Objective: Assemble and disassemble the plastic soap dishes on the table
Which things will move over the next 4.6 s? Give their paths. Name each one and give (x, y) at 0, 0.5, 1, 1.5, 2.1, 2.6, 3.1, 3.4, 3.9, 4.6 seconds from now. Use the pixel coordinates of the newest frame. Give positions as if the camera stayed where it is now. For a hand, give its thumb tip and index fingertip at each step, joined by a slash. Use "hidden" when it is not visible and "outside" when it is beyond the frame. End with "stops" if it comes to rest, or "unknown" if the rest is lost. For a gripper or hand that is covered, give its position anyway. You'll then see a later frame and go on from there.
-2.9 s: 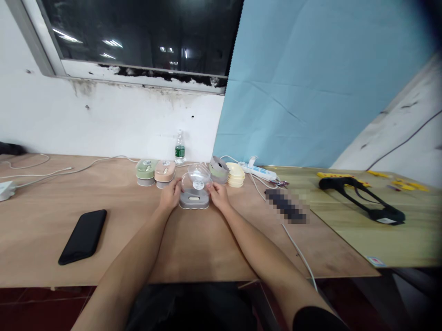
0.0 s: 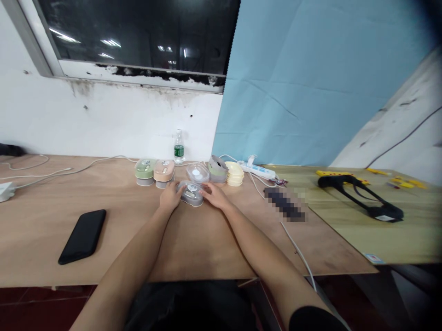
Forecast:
clear plastic soap dish lid: (192, 190) (196, 192) (159, 192) (145, 193) (136, 189) (143, 189) stops
grey soap dish with cream base: (192, 196) (196, 196) (158, 198) (145, 199) (136, 195) (143, 193) stops
left hand: (184, 185)/(180, 183) (201, 200)/(200, 190) (184, 191)/(183, 186) (171, 188)/(174, 185) (162, 179)/(162, 180) (184, 187)/(183, 189) stops
right hand: (200, 191)/(201, 185) (203, 188)/(202, 184) (223, 178)/(221, 179) (243, 177)/(245, 175) (235, 178)/(240, 171) (234, 179)/(238, 173) (239, 177)/(241, 176) stops

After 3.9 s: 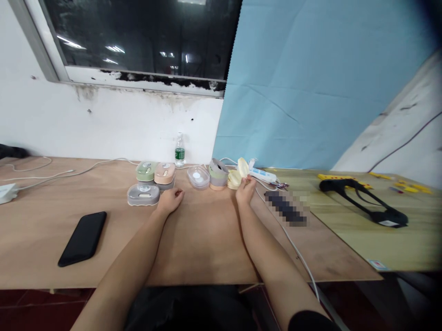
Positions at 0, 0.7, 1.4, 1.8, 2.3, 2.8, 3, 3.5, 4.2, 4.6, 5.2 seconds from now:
cream soap dish base: (243, 167) (239, 169) (205, 173) (188, 191) (193, 197) (196, 202) (196, 202) (196, 202) (196, 209) stops
grey soap dish insert: (218, 166) (218, 166) (218, 166) (218, 166) (218, 166) (218, 166) (218, 166) (224, 164) (193, 186) (198, 190) (199, 198)
left hand: (183, 193)/(183, 193) (184, 193)/(183, 193) (185, 190)/(177, 178) (180, 186)/(177, 179) (183, 190)/(183, 187) (188, 194)/(187, 192) (188, 195)/(187, 192) (188, 195)/(187, 193) (183, 187)/(173, 173) (188, 191)/(182, 195) (188, 193)/(183, 203)
right hand: (244, 179)/(246, 178) (243, 179)/(244, 179) (213, 189)/(212, 188) (202, 193)/(200, 192) (215, 182)/(216, 178) (227, 178)/(230, 171) (223, 179)/(225, 173) (223, 179)/(228, 177) (202, 199)/(203, 190) (210, 189)/(215, 195) (210, 193)/(214, 202)

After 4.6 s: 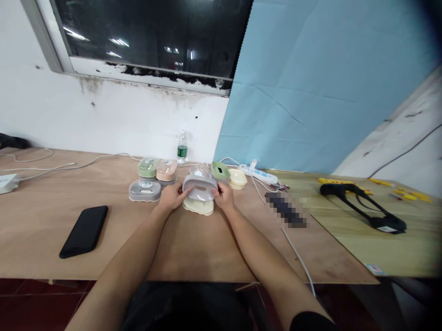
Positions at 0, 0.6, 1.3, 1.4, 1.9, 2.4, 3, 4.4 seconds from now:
grey soap dish insert: (200, 188) (201, 196) (197, 196) stops
clear plastic soap dish lid: (200, 171) (200, 171) (200, 171) (200, 171) (200, 171) (202, 175) (202, 178) (198, 194)
left hand: (190, 188)/(184, 192) (190, 191)/(184, 200) (186, 193)/(183, 187) (185, 193)/(185, 186) (187, 194)/(186, 189) (188, 194)/(187, 189) (187, 188)/(183, 178) (189, 188)/(187, 191)
right hand: (212, 188)/(217, 193) (211, 191)/(215, 200) (207, 189)/(213, 196) (208, 187)/(210, 190) (207, 189)/(207, 181) (208, 188)/(208, 182) (213, 185)/(214, 180) (208, 188)/(210, 198)

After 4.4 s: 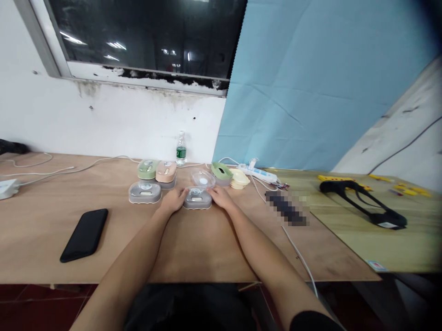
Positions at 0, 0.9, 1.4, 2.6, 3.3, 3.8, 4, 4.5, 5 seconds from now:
cream soap dish base: (198, 208) (198, 209) (196, 206) (143, 193) stops
grey soap dish insert: (198, 200) (198, 201) (196, 198) (141, 185) stops
clear plastic soap dish lid: (198, 195) (198, 195) (196, 192) (141, 180) stops
left hand: (188, 189)/(187, 192) (196, 211)/(190, 185) (193, 208)/(191, 183) (140, 187)/(120, 172) (197, 207)/(194, 197) (194, 212)/(191, 201) stops
right hand: (207, 188)/(210, 199) (207, 190)/(209, 199) (209, 187)/(209, 197) (208, 188)/(210, 198) (212, 185)/(211, 190) (220, 182)/(222, 176) (235, 179)/(237, 177) (237, 184)/(240, 180) (240, 181)/(244, 178)

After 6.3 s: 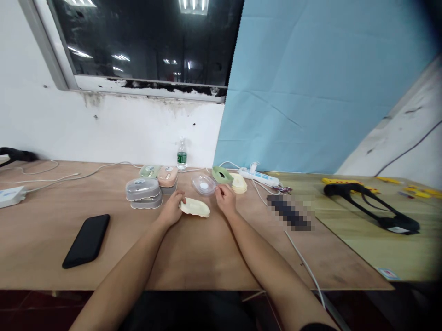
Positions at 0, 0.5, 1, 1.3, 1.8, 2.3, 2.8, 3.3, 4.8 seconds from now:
green soap dish insert: (222, 176) (222, 176) (222, 174) (223, 170) (200, 186) (198, 185) (194, 189) (198, 199) (194, 206)
left hand: (184, 205)/(187, 203) (182, 205)/(191, 200) (190, 207)/(191, 203) (191, 208)/(191, 203) (188, 199)/(185, 186) (183, 196)/(185, 186) (182, 193)/(181, 187) (190, 204)/(188, 193) (190, 217)/(187, 196)
right hand: (217, 188)/(215, 190) (214, 189)/(215, 183) (223, 187)/(226, 180) (221, 186)/(227, 184) (213, 192)/(210, 186) (209, 192)/(207, 186) (213, 186)/(209, 192) (213, 197)/(210, 187) (207, 201)/(208, 199)

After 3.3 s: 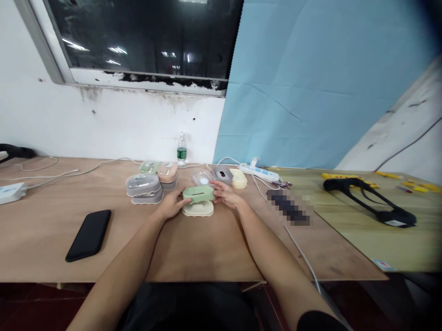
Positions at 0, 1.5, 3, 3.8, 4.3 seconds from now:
clear plastic soap dish lid: (203, 178) (203, 178) (202, 181) (196, 184) (195, 193)
left hand: (190, 199)/(188, 188) (191, 212)/(187, 192) (192, 211)/(186, 190) (183, 189)/(182, 179) (185, 192)/(183, 185)
right hand: (213, 193)/(210, 183) (207, 197)/(208, 195) (211, 188)/(211, 185) (209, 187)/(210, 183) (206, 186)/(206, 184)

